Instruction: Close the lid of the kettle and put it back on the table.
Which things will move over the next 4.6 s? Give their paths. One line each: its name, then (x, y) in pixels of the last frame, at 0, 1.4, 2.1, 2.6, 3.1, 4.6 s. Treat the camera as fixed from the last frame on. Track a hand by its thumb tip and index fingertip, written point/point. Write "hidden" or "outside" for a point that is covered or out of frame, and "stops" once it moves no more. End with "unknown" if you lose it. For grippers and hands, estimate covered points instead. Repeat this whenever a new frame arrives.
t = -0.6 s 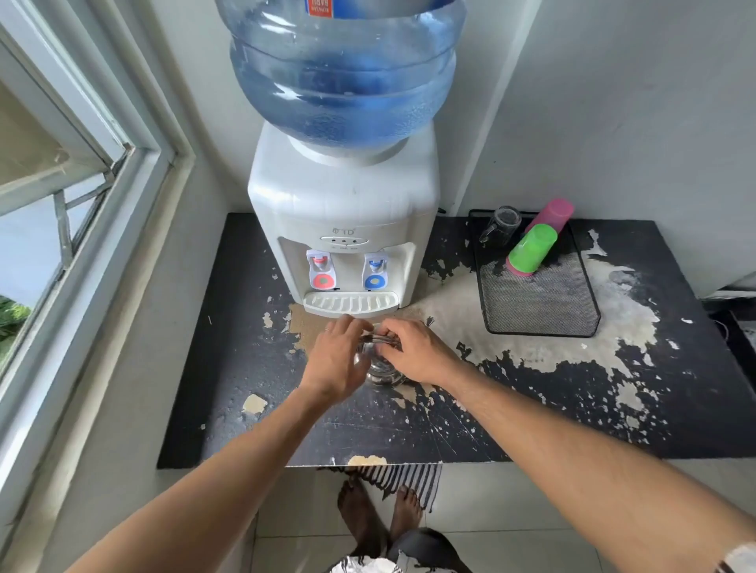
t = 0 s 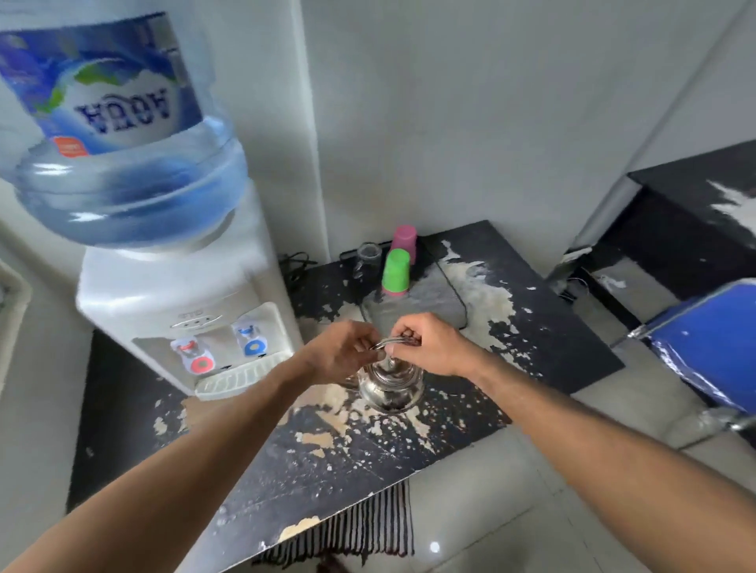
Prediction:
shiny steel kettle: (391, 380) outside outside outside outside outside
left hand: (381, 354)/(379, 352) outside outside outside outside outside
right hand: (387, 348)/(393, 346) outside outside outside outside outside

